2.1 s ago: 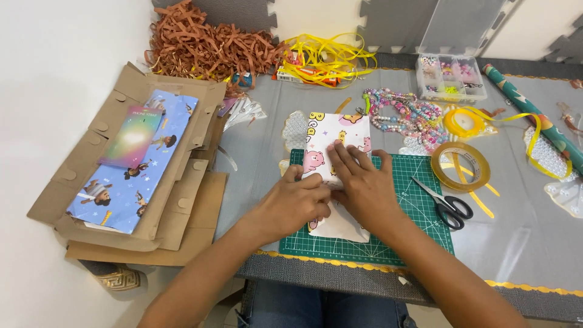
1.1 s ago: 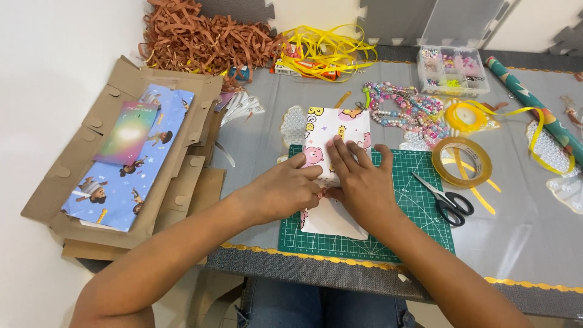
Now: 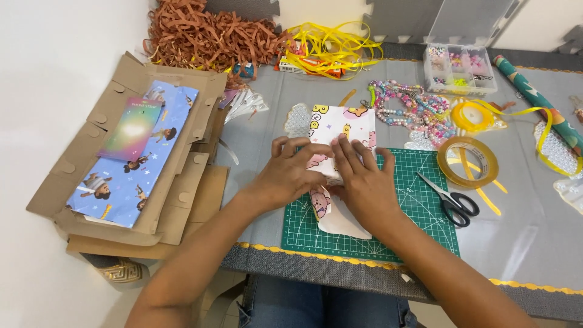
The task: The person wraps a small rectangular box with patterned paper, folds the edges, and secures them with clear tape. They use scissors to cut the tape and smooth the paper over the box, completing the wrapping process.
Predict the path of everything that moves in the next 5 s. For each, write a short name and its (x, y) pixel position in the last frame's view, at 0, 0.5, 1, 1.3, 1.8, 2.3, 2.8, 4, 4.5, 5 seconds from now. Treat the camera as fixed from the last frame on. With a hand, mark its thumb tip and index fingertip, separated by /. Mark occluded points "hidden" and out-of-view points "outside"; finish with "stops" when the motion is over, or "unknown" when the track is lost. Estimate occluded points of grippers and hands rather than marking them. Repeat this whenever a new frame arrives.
left hand: (325, 192)/(321, 183) (330, 188)/(324, 184) (334, 185)/(316, 157) (325, 195)/(307, 136) (324, 196)/(291, 126) (311, 165)/(253, 98) (332, 189)/(308, 136) (333, 194)/(288, 130) (330, 210)/(345, 193) (318, 200)/(338, 188)
right hand: (331, 184)/(333, 146) (349, 185)/(334, 147) (329, 184)/(333, 148) (332, 189)/(334, 149) (320, 195)/(335, 148) (324, 195)/(336, 149) (332, 191)/(335, 150) (346, 242)/(336, 154) (405, 186)/(392, 182) (383, 193)/(375, 194)

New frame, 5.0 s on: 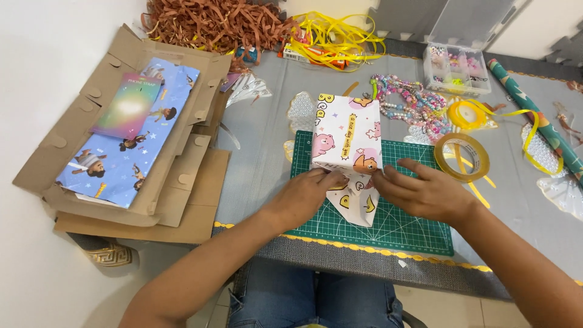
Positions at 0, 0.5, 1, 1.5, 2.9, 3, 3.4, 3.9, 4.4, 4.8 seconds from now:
left hand: (320, 189)/(341, 178) (339, 208)/(348, 191) (341, 222)/(343, 203) (345, 199)/(338, 181) (333, 184)/(303, 126) (334, 185)/(309, 130) (333, 183)/(313, 136) (348, 196)/(301, 133) (335, 216)/(324, 205) (333, 206)/(324, 209)
right hand: (386, 183)/(378, 183) (384, 190)/(369, 190) (357, 185)/(359, 176) (349, 182)/(354, 176) (334, 169)/(349, 151) (343, 176)/(351, 153) (338, 171)/(351, 152) stops

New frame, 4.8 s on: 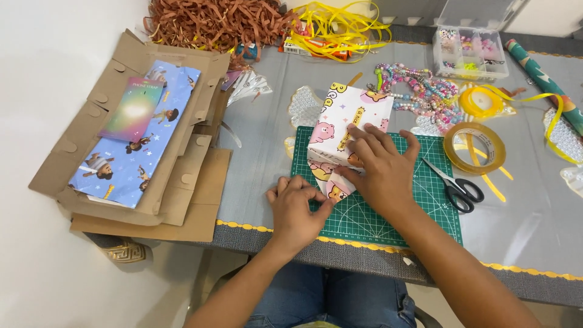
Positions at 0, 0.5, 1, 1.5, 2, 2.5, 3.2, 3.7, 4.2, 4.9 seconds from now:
left hand: (334, 203)/(325, 205) (331, 204)/(337, 188) (347, 205)/(342, 182) (354, 217)/(344, 182) (365, 230)/(361, 184) (352, 232)/(352, 191) (355, 224)/(352, 181) (340, 212)/(340, 190) (339, 205)/(336, 191) (345, 197)/(353, 188)
right hand: (338, 164)/(349, 148) (338, 164)/(348, 148) (344, 169)/(351, 148) (354, 168)/(347, 149) (358, 166)/(349, 148) (357, 166)/(350, 147) (356, 165)/(348, 148) (345, 162)/(351, 151) (346, 160)/(349, 152) (345, 180)/(348, 164)

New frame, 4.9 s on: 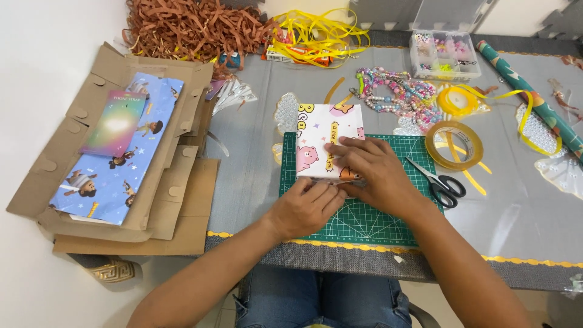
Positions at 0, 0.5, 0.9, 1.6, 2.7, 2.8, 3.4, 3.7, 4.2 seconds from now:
left hand: (337, 201)/(344, 192) (338, 191)/(333, 195) (334, 181)/(330, 183) (337, 188)/(334, 180) (336, 176)/(335, 172) (338, 178)/(335, 172) (335, 182)/(338, 162) (332, 175)/(338, 168) (334, 170)/(334, 169)
right hand: (335, 184)/(337, 169) (335, 188)/(324, 159) (345, 207)/(323, 159) (337, 191)/(337, 162) (335, 186)/(337, 170) (336, 183)/(337, 170) (332, 178)/(335, 167) (334, 174)/(335, 162) (423, 152)/(433, 155)

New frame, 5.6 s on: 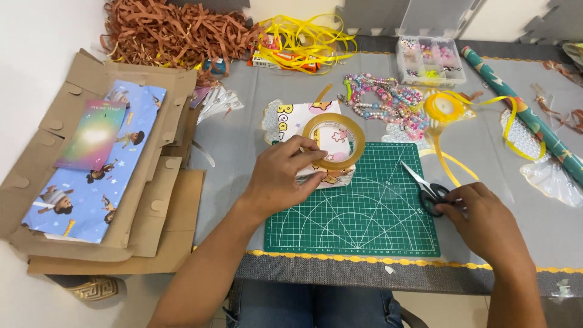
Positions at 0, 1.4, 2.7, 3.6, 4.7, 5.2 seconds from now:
box wrapped in bear-patterned paper: (313, 146) (310, 130) (330, 153) stops
roll of clear yellowish tape: (333, 141) (316, 122) (333, 144) (331, 141) (326, 149) (326, 149)
black-handled scissors: (430, 192) (340, 146) (338, 179) (334, 166) hidden hidden
left hand: (326, 173)/(324, 151) (290, 143)/(282, 125) (300, 167)/(299, 167) (304, 197)/(303, 197) stops
right hand: (442, 207)/(449, 201) (335, 142)/(335, 138) (343, 174)/(341, 171) (351, 174)/(355, 154) (339, 197)/(309, 181) (336, 202)/(332, 201)

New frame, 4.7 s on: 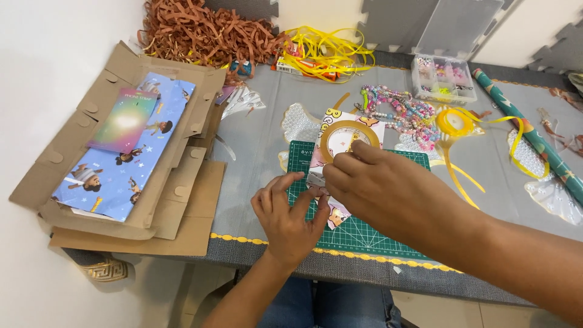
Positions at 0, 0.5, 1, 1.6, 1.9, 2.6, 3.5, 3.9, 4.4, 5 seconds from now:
box wrapped in bear-patterned paper: (346, 151) (346, 151) (346, 151) (346, 151) (346, 151) (346, 151) (345, 150) (340, 141) stops
roll of clear yellowish tape: (349, 144) (349, 144) (331, 170) (337, 167) (337, 169) (449, 152) (446, 160) stops
black-handled scissors: hidden hidden (369, 188) (372, 174) (358, 185) (449, 165) (472, 147) (430, 193) (426, 183) (430, 183)
left hand: (324, 191)/(317, 188) (322, 193)/(320, 190) (317, 194)/(304, 172) (327, 184)/(308, 163) (331, 185)/(313, 167) (321, 174)/(323, 172) (354, 177)/(341, 139) (346, 159)/(334, 127) (333, 183)/(338, 131) (332, 177)/(342, 129)
right hand: (359, 189)/(332, 173) (355, 194)/(351, 194) (381, 209)/(387, 172) (381, 201)/(385, 168) (349, 205)/(364, 175) (447, 181)/(466, 158) (503, 155)/(515, 142) (421, 211)/(451, 214) (427, 179)/(449, 168) (356, 203)/(347, 192)

